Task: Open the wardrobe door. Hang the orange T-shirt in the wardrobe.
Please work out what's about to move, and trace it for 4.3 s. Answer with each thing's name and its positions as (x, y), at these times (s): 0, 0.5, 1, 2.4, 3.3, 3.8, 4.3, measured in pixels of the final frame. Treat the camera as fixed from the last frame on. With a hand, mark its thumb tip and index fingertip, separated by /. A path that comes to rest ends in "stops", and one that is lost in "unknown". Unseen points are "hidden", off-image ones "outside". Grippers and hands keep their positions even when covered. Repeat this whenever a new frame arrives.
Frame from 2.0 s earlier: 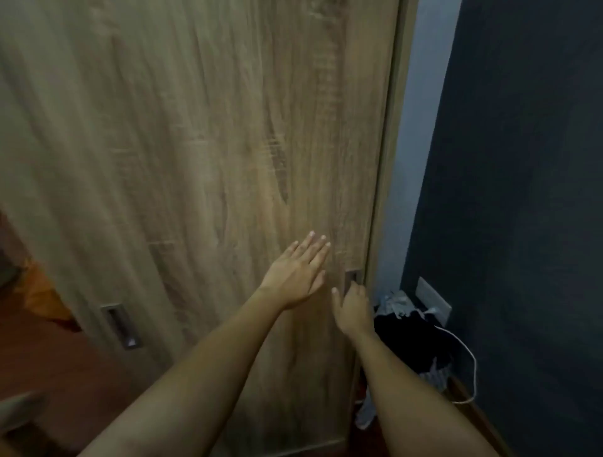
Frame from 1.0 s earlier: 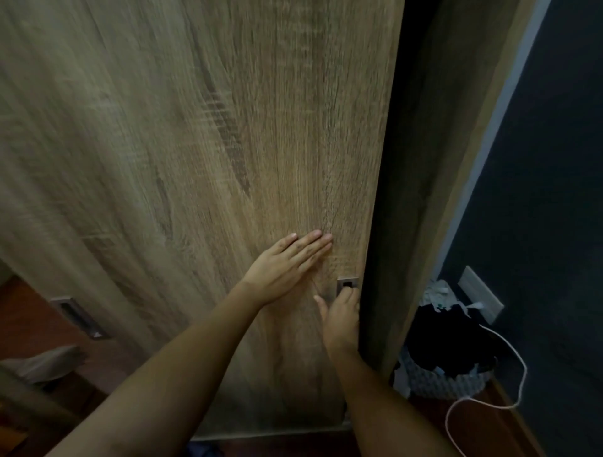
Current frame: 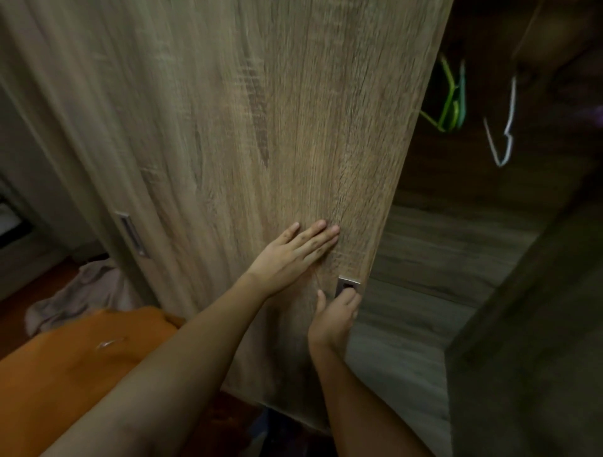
wooden sliding wardrobe door: (236, 160) (201, 158) (213, 170) stops
orange T-shirt: (71, 367) (71, 367) (71, 367) outside outside outside outside
left hand: (310, 253)/(336, 234) (263, 239)/(287, 218) (245, 281)/(249, 245) outside (5, 370)/(27, 333) outside outside
right hand: (316, 294)/(336, 296) (281, 301)/(294, 293) (283, 315)/(297, 296) (79, 358)/(82, 335) (63, 330)/(40, 343) (33, 305)/(70, 289) (44, 240)/(71, 255)

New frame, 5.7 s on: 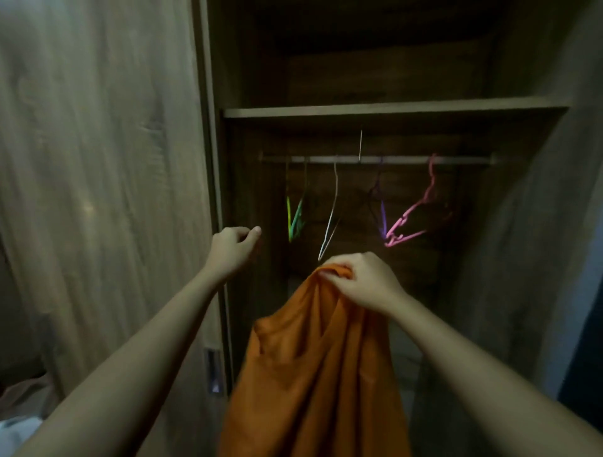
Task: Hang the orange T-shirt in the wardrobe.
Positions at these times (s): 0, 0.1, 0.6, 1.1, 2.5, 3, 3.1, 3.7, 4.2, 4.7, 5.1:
orange T-shirt: (320, 377) (335, 357) (320, 318) (313, 358) (336, 370) (353, 381) (363, 374) (351, 383) (340, 392) (328, 378) (332, 374)
lime-yellow plastic hanger: (289, 212) (289, 212) (285, 210) (260, 204) (296, 280) (303, 246) (317, 243) (362, 258) (349, 272) (335, 254) (340, 250)
left hand: (261, 224)/(261, 246) (271, 210)/(274, 227) (284, 196)/(288, 200) (257, 209)/(255, 210) (253, 288)/(261, 297) (290, 330)/(287, 323) (294, 329)/(293, 328) (284, 270)/(277, 271) (311, 258)/(319, 254) (291, 252)/(293, 253) (276, 221)/(284, 230)
right hand: (319, 270)/(314, 269) (315, 269)/(311, 267) (322, 271)/(320, 275) (327, 284)/(320, 296) (311, 270)/(295, 238) (314, 220)/(321, 219) (326, 218)/(333, 217) (375, 237)/(382, 240) (362, 249)/(366, 251) (390, 239)/(381, 240) (381, 251)/(374, 249)

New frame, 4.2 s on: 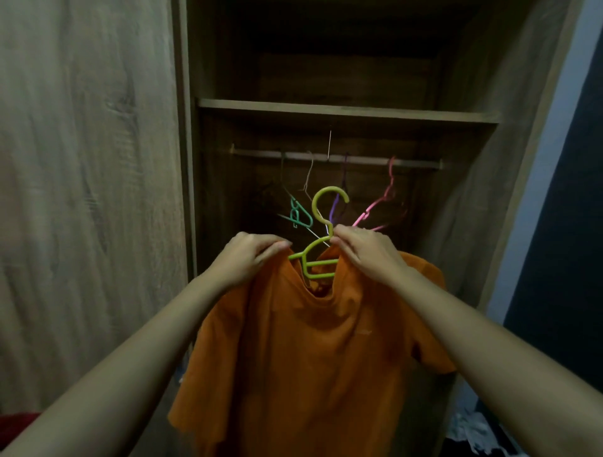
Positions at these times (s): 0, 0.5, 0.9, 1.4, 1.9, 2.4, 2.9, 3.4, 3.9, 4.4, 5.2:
orange T-shirt: (311, 363) (299, 352) (303, 348) (299, 360) (301, 349) (304, 334) (298, 324) (286, 342) (200, 328) (235, 280) (280, 272)
lime-yellow plastic hanger: (320, 256) (308, 241) (313, 237) (308, 247) (320, 235) (312, 217) (320, 203) (288, 230) (215, 228) (240, 197) (263, 173)
green plastic hanger: (298, 209) (298, 209) (298, 209) (298, 209) (298, 209) (298, 209) (298, 209) (298, 209) (260, 195) (278, 194) (298, 192)
white wire hanger: (309, 207) (309, 207) (309, 207) (309, 207) (309, 207) (309, 207) (309, 207) (309, 207) (309, 207) (320, 214) (313, 185)
left hand: (287, 242)/(292, 241) (267, 238)/(268, 240) (253, 208)/(261, 217) (260, 248)/(259, 261) (284, 222)/(283, 228) (253, 219)/(254, 224) (242, 249)/(233, 224) (218, 255)/(227, 247) (202, 243)/(194, 256) (237, 213)/(235, 222) (269, 189)/(264, 192)
right hand: (332, 235)/(335, 238) (356, 227)/(348, 229) (349, 238)/(341, 236) (343, 243)/(334, 244) (353, 234)/(347, 231) (354, 224)/(350, 207) (372, 211)/(364, 214) (336, 225)/(329, 229) (271, 217)/(283, 207) (284, 208)/(300, 191) (298, 211)/(300, 187)

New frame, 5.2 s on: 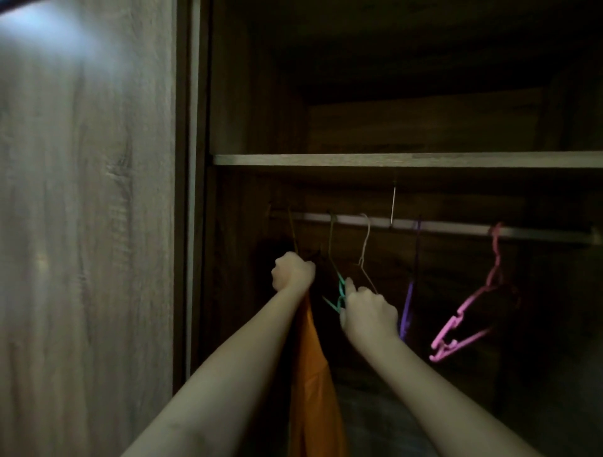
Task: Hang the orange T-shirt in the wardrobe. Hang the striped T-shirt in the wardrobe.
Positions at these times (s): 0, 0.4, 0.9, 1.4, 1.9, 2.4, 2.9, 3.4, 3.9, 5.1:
orange T-shirt: (314, 396) (296, 384) (300, 393) (297, 404) (281, 396) (251, 404) stops
lime-yellow plastic hanger: (296, 247) (299, 224) (292, 241) (293, 257) (283, 259) stops
green plastic hanger: (338, 287) (345, 277) (349, 285) (349, 286) (349, 314) stops
white wire hanger: (366, 271) (368, 274) (368, 275) (369, 284) (367, 316) stops
left hand: (306, 265)/(300, 268) (307, 239)/(302, 241) (293, 259)/(286, 258) (293, 300)/(290, 293) outside outside outside outside outside outside
right hand: (344, 303)/(348, 267) (352, 308)/(349, 270) (354, 315)/(351, 273) (353, 325)/(353, 283) (318, 410)/(319, 357) outside outside outside outside outside

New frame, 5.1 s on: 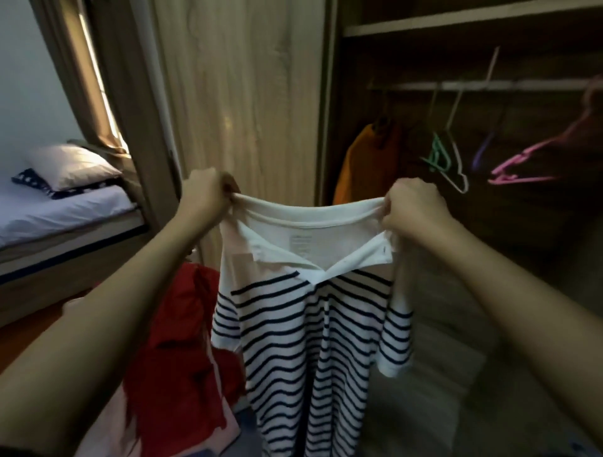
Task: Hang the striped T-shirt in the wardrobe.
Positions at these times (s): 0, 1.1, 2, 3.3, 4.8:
white and navy striped T-shirt: (311, 316) (377, 291) (441, 277) (402, 324) (455, 318)
green plastic hanger: (436, 153) (436, 153) (436, 153) (355, 194) (446, 208)
left hand: (220, 194)/(233, 188) (359, 146)/(348, 159) (413, 139)/(408, 158) (336, 193)/(338, 193) (358, 257)/(365, 255)
right hand: (381, 211)/(387, 205) (479, 170)/(487, 154) (451, 175)/(456, 173) (440, 221)/(431, 222) (482, 186)/(490, 179)

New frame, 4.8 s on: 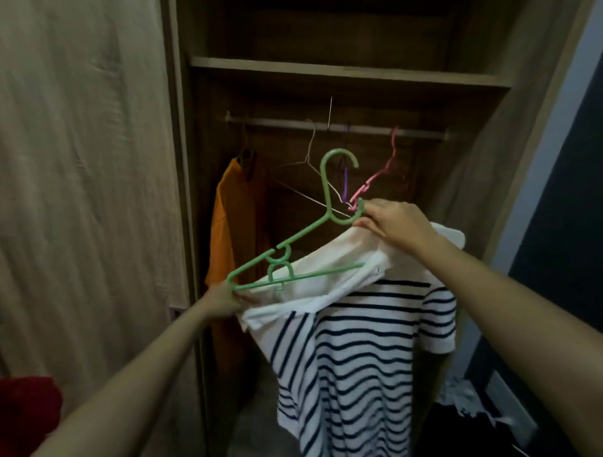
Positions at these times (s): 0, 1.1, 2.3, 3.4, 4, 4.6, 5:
white and navy striped T-shirt: (353, 344) (293, 324) (279, 318) (287, 326) (222, 282) (263, 243) (287, 238)
green plastic hanger: (325, 240) (289, 205) (294, 204) (287, 207) (240, 203) (268, 164) (279, 135)
left hand: (250, 306)/(256, 301) (242, 204)/(232, 213) (251, 199)/(246, 202) (196, 210)/(202, 212) (226, 218)/(221, 226) (269, 174)/(262, 182) (288, 151)/(281, 153)
right hand: (354, 222)/(355, 211) (359, 203)/(358, 185) (344, 204)/(339, 207) (332, 199)/(327, 206) (287, 188)/(295, 175) (295, 181)/(299, 174) (311, 177)/(309, 168)

